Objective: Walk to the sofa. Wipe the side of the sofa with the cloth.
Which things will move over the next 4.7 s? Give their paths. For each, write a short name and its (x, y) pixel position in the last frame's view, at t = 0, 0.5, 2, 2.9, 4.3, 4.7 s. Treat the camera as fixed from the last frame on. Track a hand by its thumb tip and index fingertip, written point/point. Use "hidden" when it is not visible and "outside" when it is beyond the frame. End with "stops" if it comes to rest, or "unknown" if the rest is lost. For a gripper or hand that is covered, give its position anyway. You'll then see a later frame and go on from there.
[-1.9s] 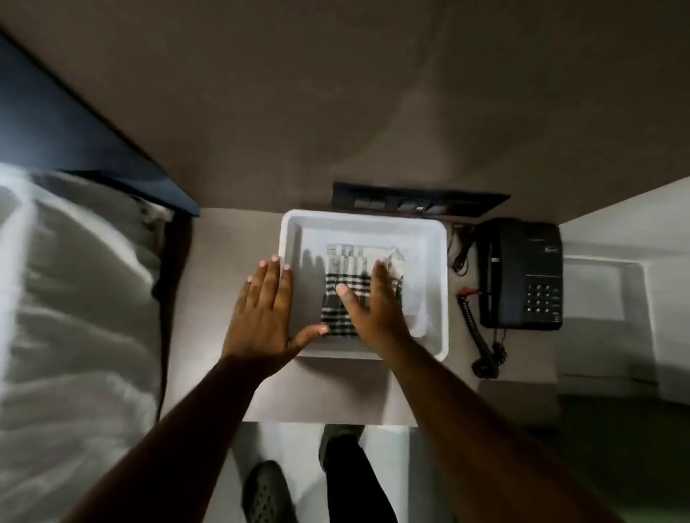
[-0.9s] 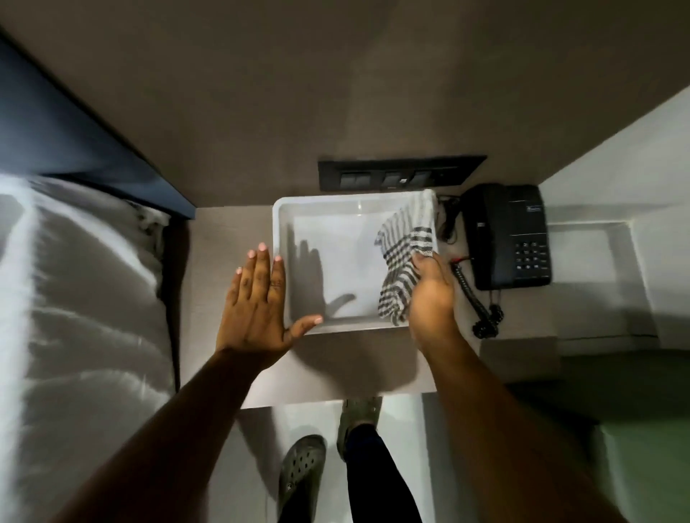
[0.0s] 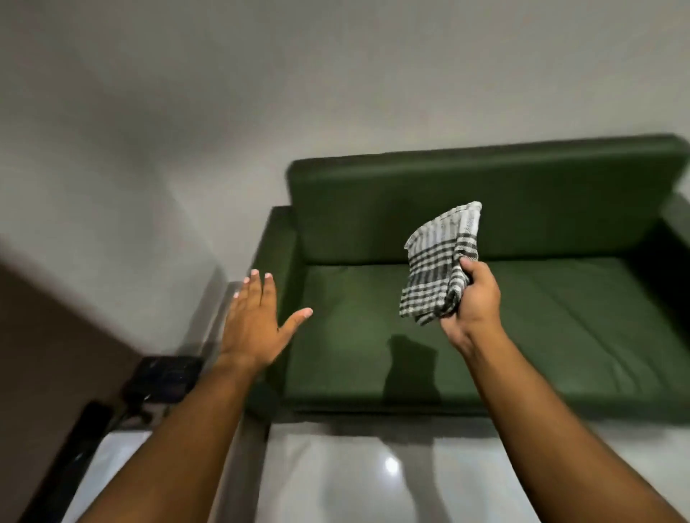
black and white checkered cloth: (440, 262) outside (592, 423) (581, 428) (604, 428) (671, 429)
left hand: (307, 309)/(264, 274) outside/(668, 332) (605, 423)/(632, 398) (606, 422)/(633, 399) (654, 422)/(683, 412) (654, 423)/(684, 412)
right hand: (458, 263)/(439, 254) outside (601, 423)/(608, 425) (581, 424)/(588, 425) (601, 423)/(612, 423) (677, 431)/(670, 429)

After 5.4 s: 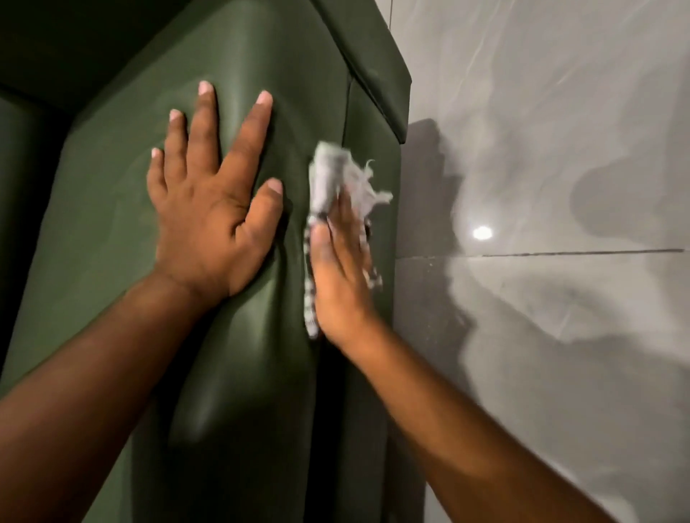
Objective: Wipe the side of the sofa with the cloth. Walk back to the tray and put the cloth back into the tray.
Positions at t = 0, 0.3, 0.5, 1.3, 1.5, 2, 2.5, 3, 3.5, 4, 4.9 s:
black and white checkered cloth: (336, 229) (330, 133) (298, 321) (365, 207) (379, 113) (384, 290) (370, 421) outside outside outside hidden
left hand: (277, 180)/(256, 93) (197, 192)/(189, 130) (193, 203)/(181, 134) (291, 111)/(253, 19) (294, 113)/(256, 21) (283, 141)/(233, 58) outside/(169, 439) outside outside outside unknown
right hand: (320, 222)/(343, 185) (306, 135)/(317, 120) (264, 339)/(296, 273) (336, 209)/(347, 183) (364, 113)/(376, 99) (363, 290)/(386, 270) (346, 432)/(370, 401) outside outside outside unknown

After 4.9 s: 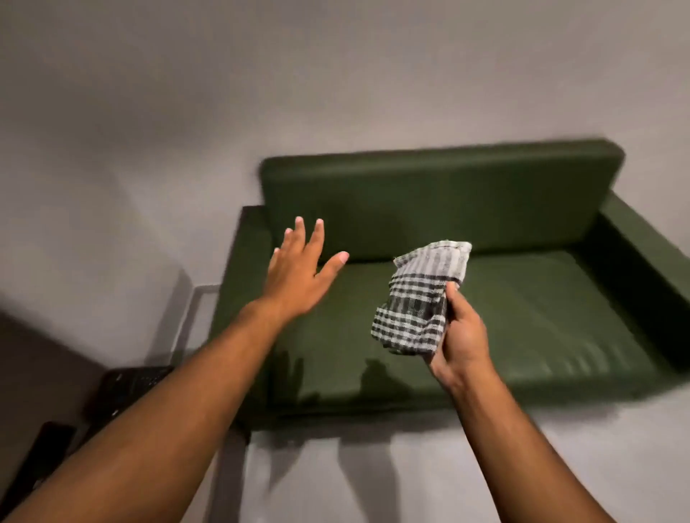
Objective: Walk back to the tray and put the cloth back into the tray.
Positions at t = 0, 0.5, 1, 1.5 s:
black and white checkered cloth: (420, 298) outside outside (92, 516)
left hand: (342, 251)/(317, 217) outside outside outside
right hand: (444, 285)/(417, 280) outside outside outside

